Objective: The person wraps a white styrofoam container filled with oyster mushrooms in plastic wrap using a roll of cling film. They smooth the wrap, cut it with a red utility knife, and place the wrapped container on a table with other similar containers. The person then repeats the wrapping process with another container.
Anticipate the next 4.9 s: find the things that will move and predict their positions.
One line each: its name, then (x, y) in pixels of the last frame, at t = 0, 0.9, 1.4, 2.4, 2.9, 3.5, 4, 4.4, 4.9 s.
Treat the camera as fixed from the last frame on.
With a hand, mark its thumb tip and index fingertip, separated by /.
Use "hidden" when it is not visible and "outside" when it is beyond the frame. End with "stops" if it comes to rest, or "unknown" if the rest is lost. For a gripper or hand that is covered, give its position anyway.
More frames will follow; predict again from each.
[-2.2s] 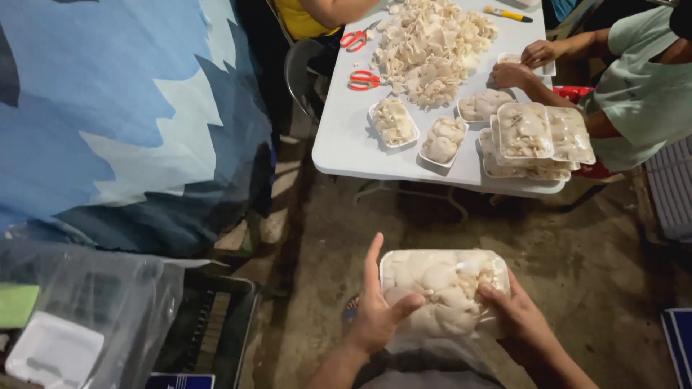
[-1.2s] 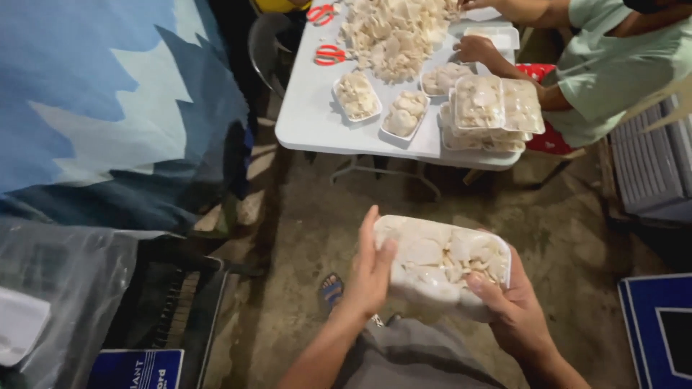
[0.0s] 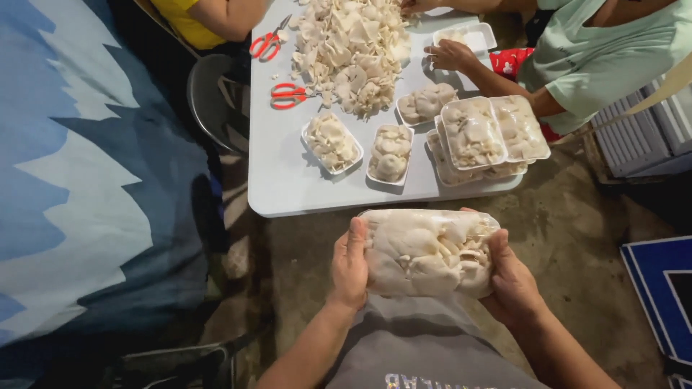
film-wrapped tray of mushrooms: (428, 253) (398, 239) (416, 222) (500, 213) (574, 169) (518, 120) stops
left hand: (353, 220)/(389, 230) (319, 218)/(377, 210) (363, 187)/(386, 184) (535, 210)/(503, 201) (501, 144)/(449, 135) (496, 143)/(464, 117) (401, 180)/(394, 172) (369, 173)/(364, 168) (378, 186)/(374, 180)
right hand: (502, 230)/(460, 213) (471, 216)/(423, 215) (471, 193)/(443, 197) (530, 214)/(515, 209) (603, 167)/(589, 171) (535, 112)/(531, 118) (568, 112)/(552, 126) (525, 203)/(522, 207) (414, 196)/(418, 180)

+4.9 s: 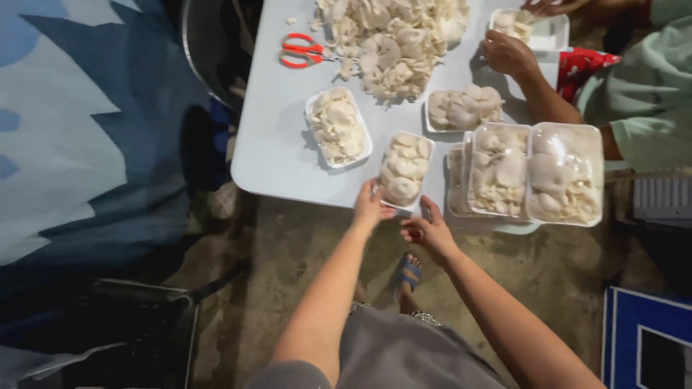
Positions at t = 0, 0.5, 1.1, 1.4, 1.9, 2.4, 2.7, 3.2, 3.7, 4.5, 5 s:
white foam tray of oyster mushrooms: (404, 170) (405, 184) (376, 237) (354, 289) (275, 388) outside outside outside outside outside outside
left hand: (379, 189)/(377, 179) (383, 210)/(380, 196) (317, 238)/(375, 240) (274, 283)/(339, 261) outside outside outside outside outside outside outside
right hand: (413, 218)/(424, 198) (414, 217)/(421, 199) (402, 272)/(403, 245) (394, 319)/(385, 288) outside/(308, 384) outside outside outside outside outside outside

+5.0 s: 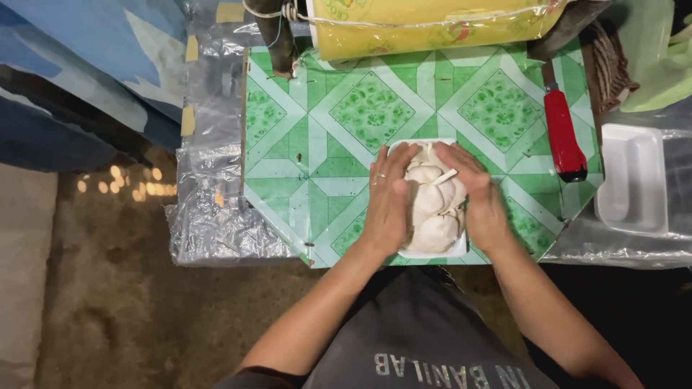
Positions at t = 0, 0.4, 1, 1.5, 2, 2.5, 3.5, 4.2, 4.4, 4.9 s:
left hand: (396, 182)/(414, 146) (357, 184)/(392, 140) (423, 172)/(429, 140) (396, 178)/(423, 142) (396, 179)/(422, 146) (400, 188)/(427, 153) (361, 181)/(412, 146) (368, 181)/(421, 152) (362, 178)/(411, 152) (277, 106)/(322, 87)
right hand: (492, 177)/(437, 148) (518, 179)/(463, 135) (490, 172)/(442, 134) (499, 187)/(437, 136) (509, 181)/(454, 136) (507, 186)/(456, 142) (536, 175)/(476, 132) (538, 173)/(487, 131) (533, 176)/(483, 135) (549, 167)/(493, 136)

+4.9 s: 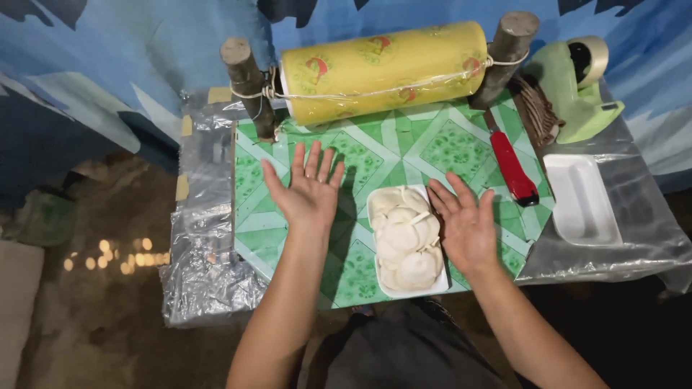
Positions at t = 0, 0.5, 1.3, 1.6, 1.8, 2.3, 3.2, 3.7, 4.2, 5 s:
yellow roll of cling film: (383, 72) (383, 72) (383, 72) (383, 72) (383, 72) (391, 68) (393, 90) (398, 101) (404, 114) (392, 90)
clear sheet of cling film: hidden hidden hidden hidden (386, 104) (410, 108) (434, 240) (434, 241) (434, 242) (396, 211)
left hand: (263, 163)/(301, 145) (314, 113)/(310, 123) (301, 116)/(296, 120) (299, 111)/(299, 118) (305, 108)/(305, 112) (289, 138)/(300, 131) unknown
right hand: (499, 192)/(452, 172) (500, 191)/(453, 177) (468, 102)/(404, 96) (493, 80)/(468, 88) (491, 83)/(476, 86) (558, 119)/(551, 110) (682, 369)/(684, 384) unknown

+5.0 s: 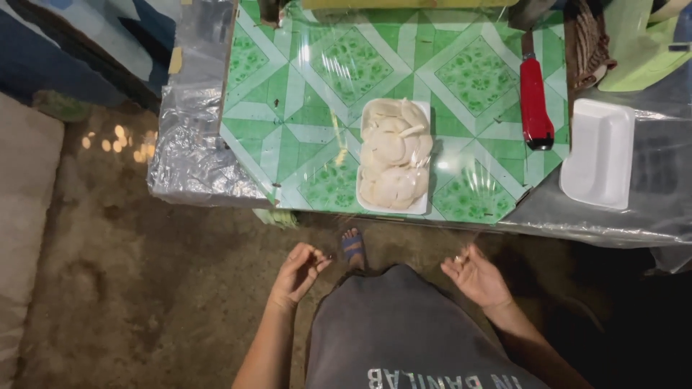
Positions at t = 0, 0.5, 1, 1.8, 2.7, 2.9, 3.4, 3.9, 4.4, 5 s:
clear sheet of cling film: (398, 140) (403, 134) (409, 136) (397, 123) stops
left hand: (308, 250)/(312, 249) (315, 215)/(318, 211) (324, 227)/(333, 223) (314, 73)/(320, 40) (371, 153)/(409, 102) (377, 153)/(411, 110) (367, 136)/(407, 75) (358, 146)/(412, 57) (344, 105)/(356, 28) (388, 131)/(410, 85)
right hand: (471, 247)/(467, 253) (471, 221)/(464, 215) (455, 217)/(440, 216) (354, 167)/(401, 106) (358, 156)/(410, 95) (360, 155)/(409, 97) (359, 157)/(408, 99) (359, 155)/(408, 97) (361, 156)/(409, 98) (434, 123)/(435, 101)

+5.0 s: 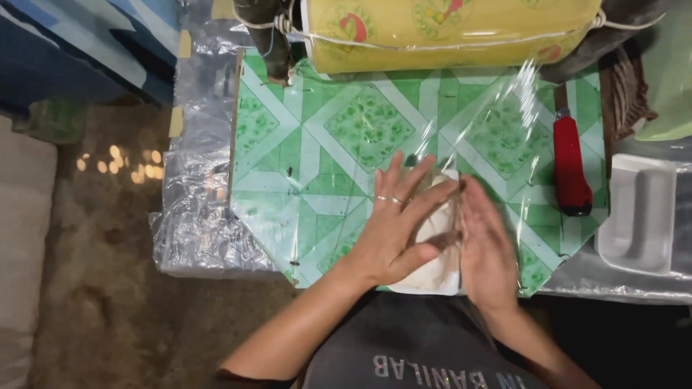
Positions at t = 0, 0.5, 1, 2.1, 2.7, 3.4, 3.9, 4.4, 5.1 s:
white foam tray of oyster mushrooms: (426, 231) (426, 231) (426, 231) (426, 231) (426, 231) (426, 231) (426, 231) (426, 231) (414, 268)
red utility knife: (570, 162) (570, 162) (570, 162) (396, 73) (544, 72) (671, 86) (624, 145) (577, 189) (577, 189)
clear sheet of cling film: (424, 189) (424, 189) (424, 189) (424, 189) (424, 189) (424, 189) (424, 189) (424, 189) (420, 246)
left hand: (433, 251)/(451, 186) (468, 258)/(466, 184) (474, 249)/(464, 185) (471, 245)/(463, 190) (470, 246)/(463, 189) (472, 245)/(465, 192) (471, 245)/(462, 189) (457, 224)/(457, 192) (406, 240)/(412, 210)
right hand: (475, 216)/(470, 180) (532, 204)/(489, 181) (634, 182)/(610, 177) (396, 89)/(399, 58) (547, 86)/(549, 53) (676, 104)/(682, 75) (627, 161)/(639, 136) (437, 281)/(465, 198) (475, 281)/(435, 240)

